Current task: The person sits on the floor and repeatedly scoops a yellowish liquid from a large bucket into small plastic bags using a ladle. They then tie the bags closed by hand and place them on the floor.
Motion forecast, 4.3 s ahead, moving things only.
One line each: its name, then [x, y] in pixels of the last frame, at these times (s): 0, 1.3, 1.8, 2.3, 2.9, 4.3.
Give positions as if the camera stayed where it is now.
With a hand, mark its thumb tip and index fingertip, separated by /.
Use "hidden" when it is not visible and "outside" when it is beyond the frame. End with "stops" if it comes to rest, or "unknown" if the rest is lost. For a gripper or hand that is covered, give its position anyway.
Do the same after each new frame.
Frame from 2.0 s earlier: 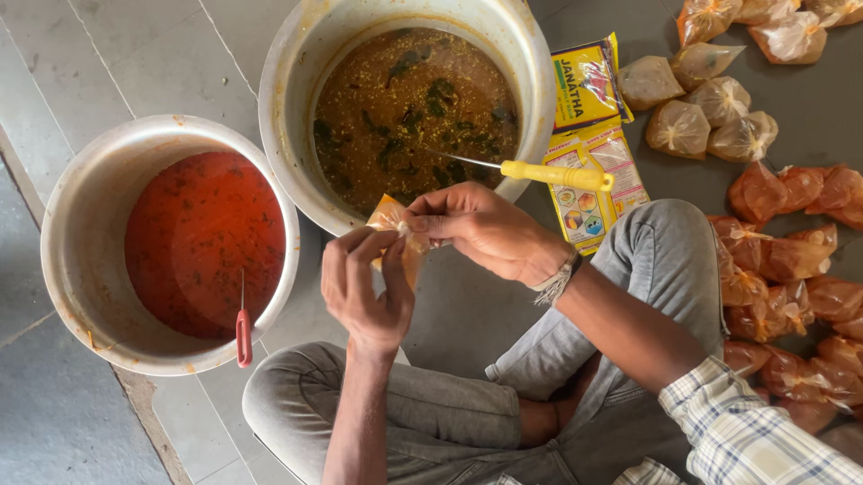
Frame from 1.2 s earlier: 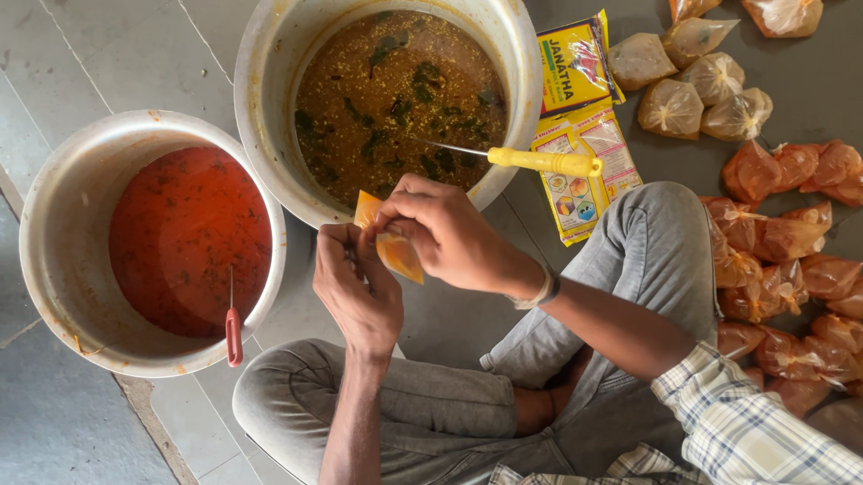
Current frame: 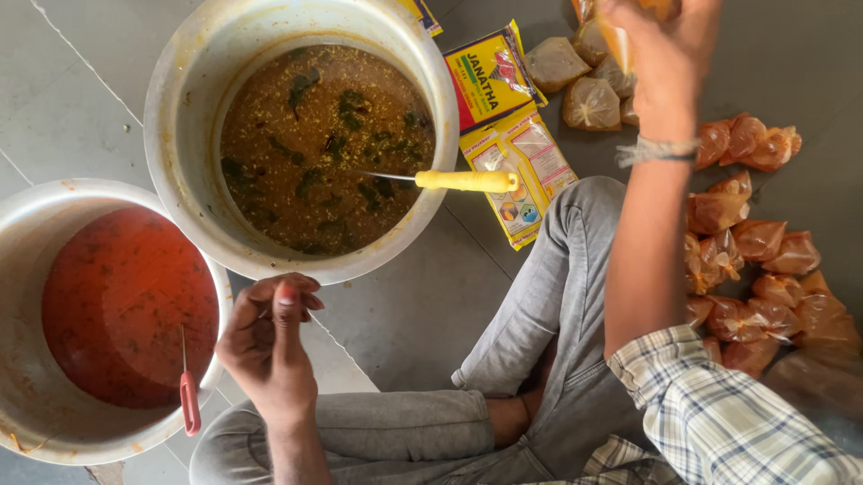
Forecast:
knotted plastic bag of yellow liquid: [631, 24] hidden [582, 43] stops
clear open plastic bag: hidden [508, 55] [395, 189] [333, 197] [338, 181] [346, 181]
left hand: [284, 288]/[301, 286] [308, 281]/[305, 274] [404, 245]/[320, 166] [301, 248]/[254, 200] [268, 231]/[209, 199] [333, 230]/[313, 194]
right hand: [610, 8]/outside [535, 52]/[541, 35] [440, 141]/[407, 110] [390, 173]/[389, 132] [390, 161]/[411, 76] [398, 169]/[379, 151]

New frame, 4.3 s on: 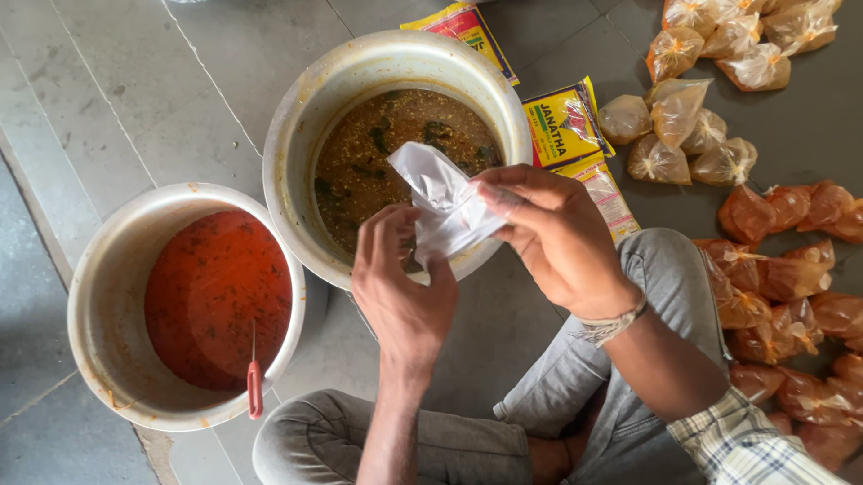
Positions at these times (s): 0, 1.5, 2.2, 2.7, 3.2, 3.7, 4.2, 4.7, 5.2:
clear open plastic bag: [445, 202] [438, 220] [460, 214] [471, 217] [486, 246] [353, 210] [318, 204] [315, 207] [325, 203]
steel ladle with yellow handle: [527, 218] [527, 218] [527, 218] [527, 218] [527, 218] [489, 209] [483, 165] [467, 212] [502, 168]
left hand: [422, 243]/[414, 209] [425, 239]/[410, 210] [403, 247]/[405, 200] [425, 248]/[434, 235] [440, 288]/[463, 240] [330, 230]/[331, 194] [287, 248]/[298, 207] [287, 240]/[291, 206] [303, 238]/[306, 197]
right hand: [495, 199]/[480, 180] [449, 224]/[472, 160] [485, 172]/[504, 161] [493, 187]/[486, 154] [479, 229]/[470, 182] [504, 224]/[514, 203] [524, 179]/[514, 159] [492, 218]/[483, 205] [583, 161]/[577, 149]

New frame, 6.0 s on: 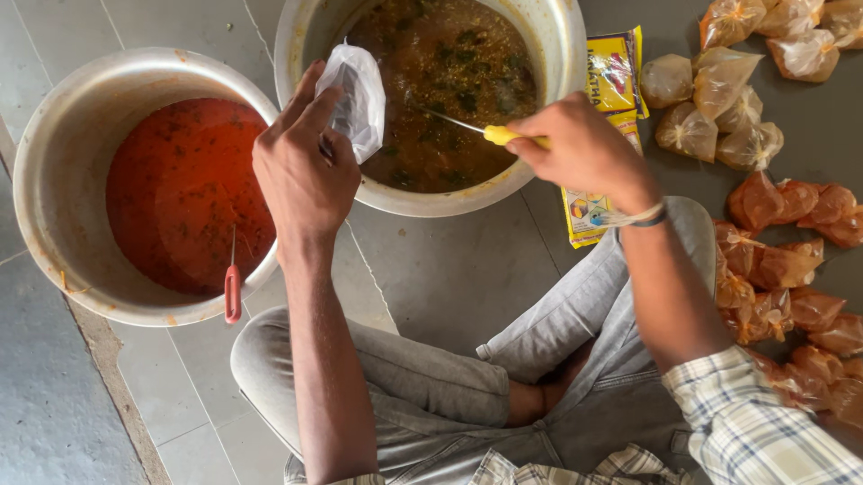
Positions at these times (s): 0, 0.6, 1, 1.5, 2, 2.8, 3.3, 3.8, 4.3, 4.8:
steel ladle with yellow handle: [485, 132] [504, 177] [516, 186] [517, 173] [525, 110] [543, 92] [529, 115] [519, 123] [546, 149] [555, 182]
left hand: [317, 131]/[337, 85] [311, 134]/[325, 83] [312, 134]/[324, 85] [315, 134]/[326, 81] [317, 133]/[329, 78] [318, 139]/[333, 85] [319, 139]/[336, 89] [316, 136]/[331, 87] [308, 147]/[319, 87] [309, 130]/[326, 79]
right hand: [509, 145]/[507, 133] [583, 193]/[564, 188] [591, 229]/[558, 221] [578, 241]/[568, 200] [597, 163]/[573, 127] [611, 150]/[582, 109] [596, 132]/[566, 153] [592, 131]/[581, 112] [599, 143]/[599, 129] [636, 225]/[620, 215]

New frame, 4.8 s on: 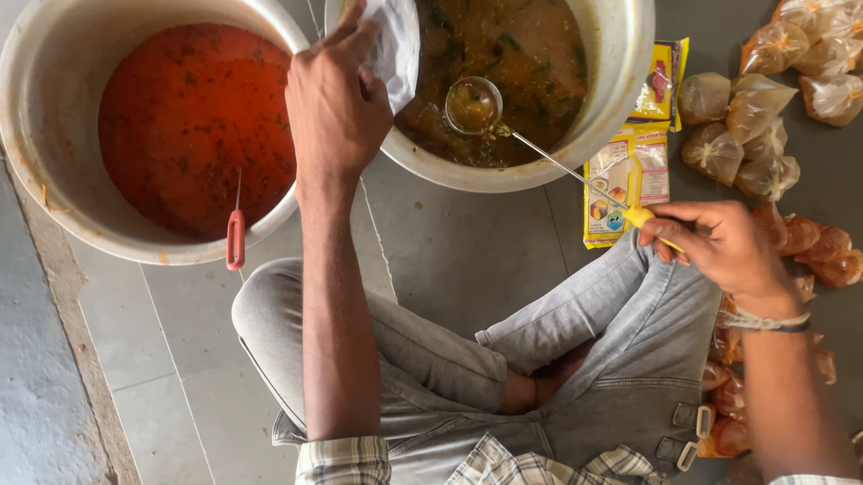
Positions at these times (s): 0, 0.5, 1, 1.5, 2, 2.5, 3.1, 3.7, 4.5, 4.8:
clear open plastic bag: [394, 50] [408, 50] [427, 52] [426, 48] [418, 50] [419, 51] [426, 58] [427, 55] [424, 63] [424, 63]
steel ladle with yellow handle: [580, 176] [605, 147] [583, 122] [573, 120] [566, 127] [561, 127] [596, 123] [569, 163] stops
left hand: [347, 75]/[375, 22] [372, 85]/[387, 43] [398, 70]/[402, 23] [403, 75]/[401, 29] [399, 69]/[391, 23] [405, 68]/[391, 30] [411, 63]/[415, 54] [417, 63]/[423, 29] [409, 70]/[400, 15] [408, 70]/[405, 17]
right hand: [655, 231]/[639, 219] [670, 219]/[658, 199] [648, 189]/[637, 172] [637, 182]/[643, 155] [622, 182]/[635, 157] [619, 187]/[632, 156] [648, 177]/[662, 155] [624, 200]/[624, 184] [625, 213]/[624, 199] [630, 215]/[626, 200]

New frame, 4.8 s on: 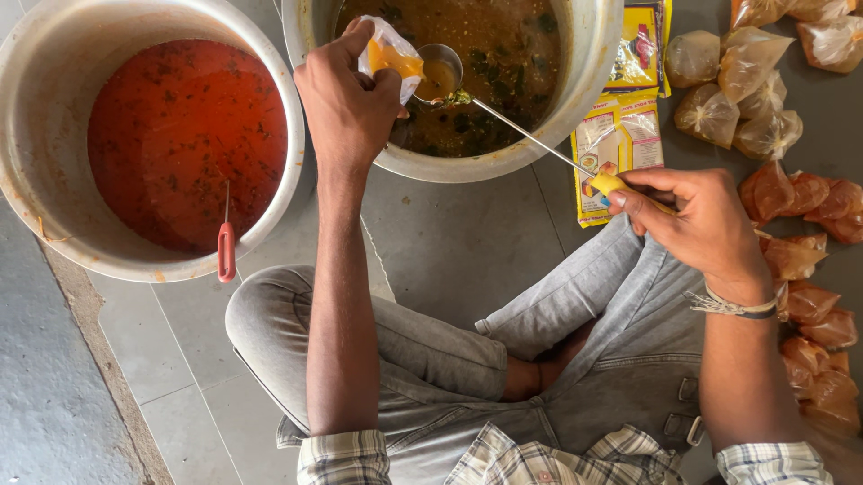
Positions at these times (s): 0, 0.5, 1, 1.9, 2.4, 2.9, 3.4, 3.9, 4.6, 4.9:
steel ladle with yellow handle: [553, 151] [567, 151] [573, 147] [545, 127] [575, 102] [544, 95] [568, 115] [534, 103] [550, 93] [590, 71]
left hand: [373, 71]/[365, 16] [375, 81]/[369, 31] [370, 76]/[358, 22] [376, 72]/[367, 11] [369, 66]/[360, 10] [362, 72]/[353, 15] [356, 71]/[349, 14] [357, 65]/[349, 17] [358, 65]/[342, 14] [367, 61]/[351, 16]
right hand: [618, 197]/[614, 181] [634, 202]/[628, 181] [646, 205]/[635, 186] [610, 179]/[622, 153] [638, 165]/[631, 142] [595, 119]/[602, 97] [648, 174]/[642, 148] [609, 156]/[619, 132] [624, 159]/[631, 128] [654, 131]/[664, 109]

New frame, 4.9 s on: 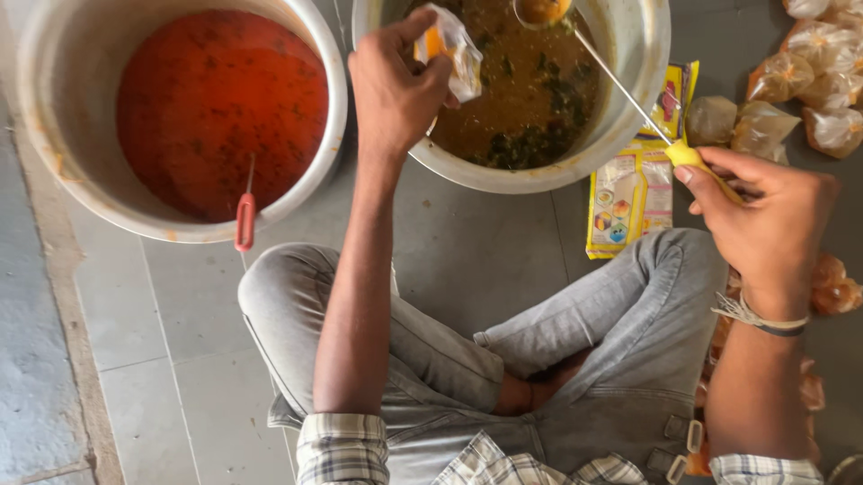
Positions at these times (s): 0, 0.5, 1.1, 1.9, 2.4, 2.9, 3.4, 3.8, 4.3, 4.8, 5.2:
clear open plastic bag: [449, 55] [480, 92] [505, 127] [515, 122] [517, 123] [518, 121] [530, 136] [536, 142] [537, 155] [532, 169] [544, 155]
steel ladle with yellow handle: [636, 104] [594, 135] [643, 146] stops
left hand: [432, 54]/[424, 10] [451, 93]/[481, 39] [479, 124]/[523, 86] [466, 97]/[471, 98] [496, 102]/[473, 82] [474, 91]/[479, 65] [474, 113]/[501, 114] [475, 145]/[503, 132] [497, 124]/[519, 103] [484, 155]/[522, 137] [505, 182]/[534, 38]
right hand: [685, 170]/[697, 151] [619, 157]/[637, 142] [525, 110]/[535, 98] [560, 91]/[578, 89] [561, 94]/[581, 91] [578, 101]/[577, 86] [586, 123]/[576, 108] [591, 144]/[587, 128] [587, 157]/[599, 138] [597, 160]/[613, 160] [594, 157]/[607, 156]

